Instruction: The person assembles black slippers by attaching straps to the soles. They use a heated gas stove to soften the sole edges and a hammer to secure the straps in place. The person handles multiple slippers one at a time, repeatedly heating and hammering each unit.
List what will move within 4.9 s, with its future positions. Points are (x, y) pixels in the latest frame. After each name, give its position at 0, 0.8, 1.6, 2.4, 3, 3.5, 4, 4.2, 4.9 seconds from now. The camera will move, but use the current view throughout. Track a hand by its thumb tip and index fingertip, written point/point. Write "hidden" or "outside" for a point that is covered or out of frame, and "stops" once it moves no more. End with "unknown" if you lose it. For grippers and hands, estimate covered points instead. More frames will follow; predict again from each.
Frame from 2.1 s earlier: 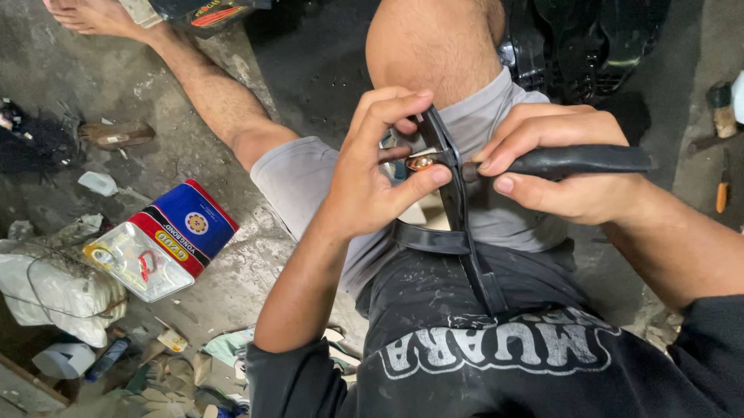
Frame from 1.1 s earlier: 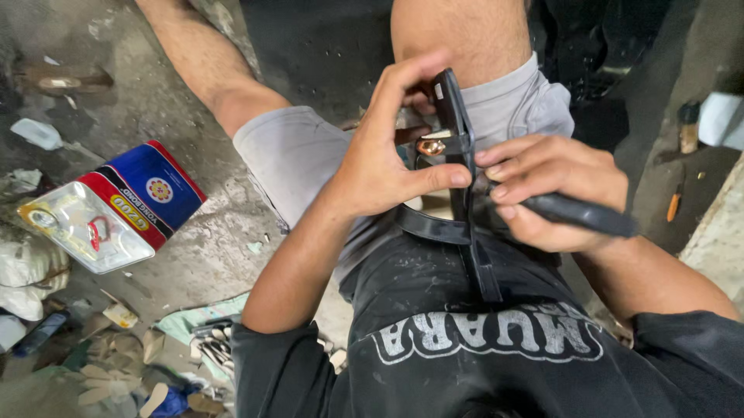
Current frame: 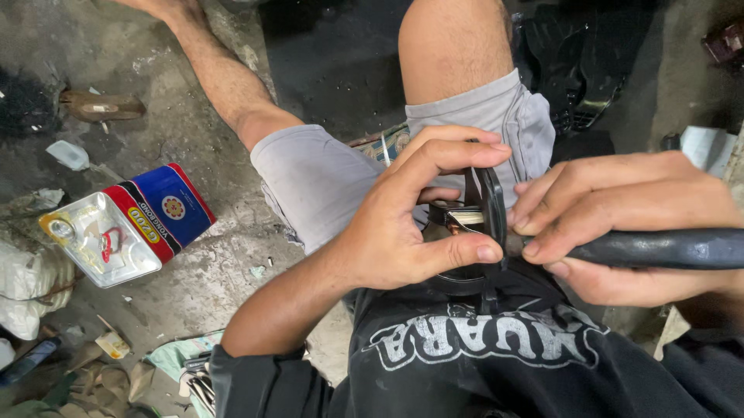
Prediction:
black slipper with gold buckle: (482, 232) (440, 184) (411, 189) (411, 235) (408, 234) (406, 225) (388, 189) (397, 192) (399, 199)
hammer with black handle: (628, 247) (567, 203) (518, 194) (522, 259) (524, 250) (515, 245) (502, 255) (517, 256) (511, 233)
left hand: (489, 256)/(481, 164) (456, 195)/(452, 153) (437, 228)/(425, 119) (443, 279)/(453, 216) (448, 281)/(455, 210) (467, 263)/(437, 186) (424, 256)/(377, 159) (432, 266)/(385, 161) (423, 259)/(388, 177)
right hand: (548, 262)/(545, 251) (499, 201)/(499, 194) (474, 213)/(467, 205) (476, 268)/(478, 265) (483, 275)/(478, 267) (471, 283)/(458, 230) (469, 286)/(457, 245) (478, 268)/(475, 261) (472, 250)/(467, 243)

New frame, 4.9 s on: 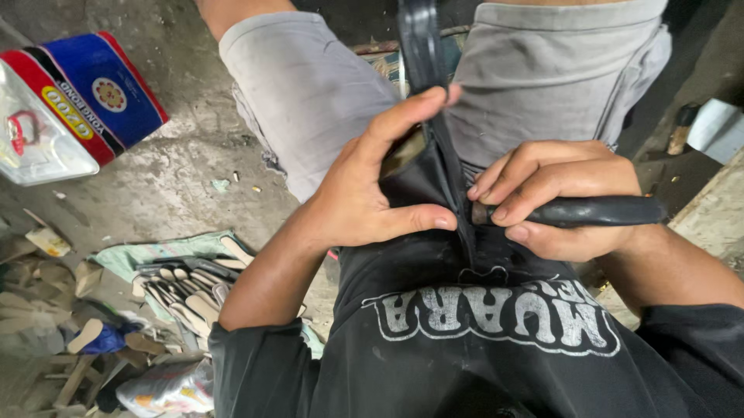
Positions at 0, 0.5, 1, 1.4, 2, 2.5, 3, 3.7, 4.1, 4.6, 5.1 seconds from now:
black slipper with gold buckle: (435, 145) (504, 124) hidden hidden hidden hidden outside (639, 9) (119, 142) (217, 99) (199, 120)
hammer with black handle: (567, 211) (579, 218) (588, 207) (597, 202) (586, 195) (555, 158) stops
left hand: (449, 227)/(427, 112) (452, 231)/(360, 35) (466, 214)/(448, 55) (459, 213)/(453, 74) (479, 206)/(469, 16) (523, 175)/(645, 63) (458, 98)/(457, 71) (407, 82)/(413, 72) (204, 124)/(200, 127) (281, 97)/(260, 105) (257, 60)/(247, 53)
right hand: (512, 225)/(509, 216) (519, 237)/(515, 226) (523, 204)/(526, 188) (535, 225)/(533, 214) (539, 182)/(520, 142) (632, 91)/(655, 23) (669, 21)/(631, 47) outside/(669, 13) outside outside outside

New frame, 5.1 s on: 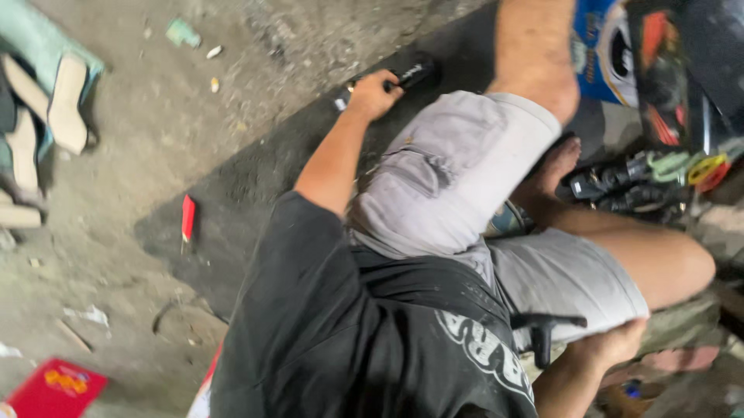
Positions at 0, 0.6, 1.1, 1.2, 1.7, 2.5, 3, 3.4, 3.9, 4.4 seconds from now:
black slipper with gold buckle: (393, 84) outside outside (715, 279) (689, 234) (694, 228) stops
black slipper with gold buckle: hidden (612, 184) (612, 184) (612, 184) (612, 184) (613, 176) (603, 201) (633, 180) stops
left hand: (404, 88)/(400, 76) (728, 283)/(733, 271) (743, 280)/outside (734, 274)/outside (725, 261)/outside outside outside (739, 262)/outside outside outside
right hand: (650, 309)/(634, 296) (637, 307)/(665, 269) (603, 279)/(604, 270) (594, 260)/(594, 253) (600, 222)/(598, 219) (605, 142)/(615, 144) (606, 159)/(623, 163) (569, 237)/(565, 233) (610, 273)/(609, 268) outside

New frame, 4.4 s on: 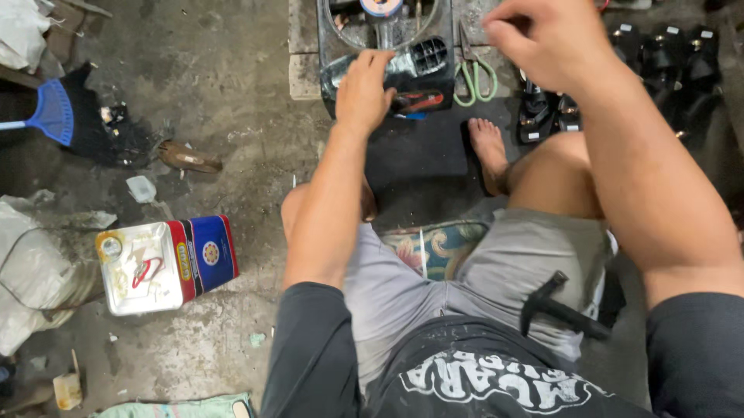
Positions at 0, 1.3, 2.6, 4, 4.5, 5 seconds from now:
black rubber sole: (395, 65) (398, 89) (391, 42) (503, 248) (534, 220) (534, 220)
left hand: (395, 96)/(391, 57) (389, 84)/(384, 70) (363, 87)/(353, 59) (468, 231)/(459, 234) (431, 211)/(427, 200) (451, 195)/(445, 170)
right hand: (499, 33)/(499, 27) (404, 101)/(382, 55) (421, 55)/(417, 8) outside outside outside

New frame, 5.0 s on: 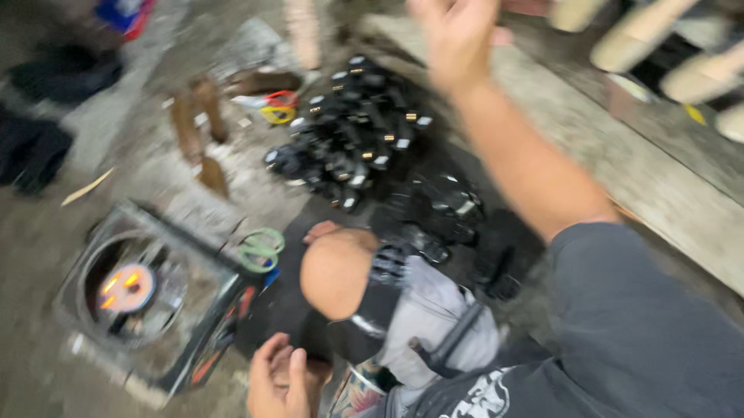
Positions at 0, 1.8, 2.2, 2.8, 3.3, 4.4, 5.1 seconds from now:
black rubber sole: (374, 300) (374, 300) (374, 300) (374, 300) (374, 300) (446, 301) (383, 387)
black strapped slipper upper with tan underside: hidden hidden hidden (180, 333) (225, 351) outside outside
left hand: (300, 350)/(278, 336) (201, 325)/(172, 312) (197, 329)/(170, 314) (128, 371)/(112, 352) (165, 371)/(143, 365) outside/(285, 401) outside

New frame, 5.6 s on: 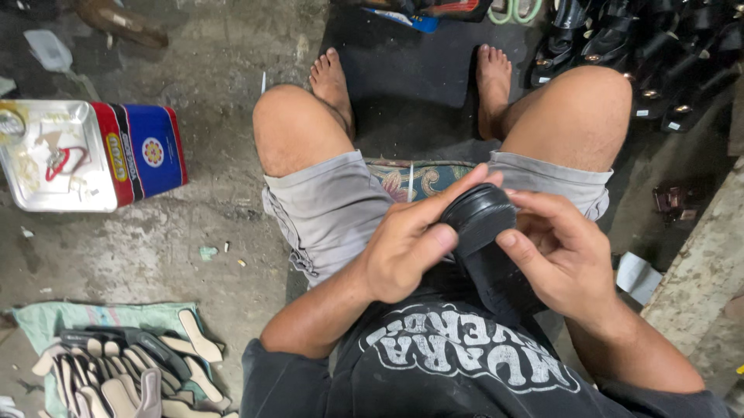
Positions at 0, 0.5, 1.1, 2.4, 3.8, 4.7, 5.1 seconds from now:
black rubber sole: (494, 250) (480, 267) (468, 219) (529, 198) (469, 246) (433, 217) (440, 225)
black strapped slipper upper with tan underside: (465, 232) (476, 240) (488, 192) (519, 176) (483, 221) (456, 180) (454, 195)
left hand: (454, 234)/(478, 169) (472, 251)/(485, 191) (393, 170)/(393, 138) (498, 213)/(498, 199) (459, 237)/(456, 223) (402, 217)/(397, 183) (445, 213)/(434, 193)
right hand: (506, 238)/(511, 196) (494, 256)/(497, 211) (540, 264)/(535, 232) (558, 179)/(576, 165) (518, 228)/(528, 222) (489, 204)/(494, 179) (477, 205)/(479, 188)

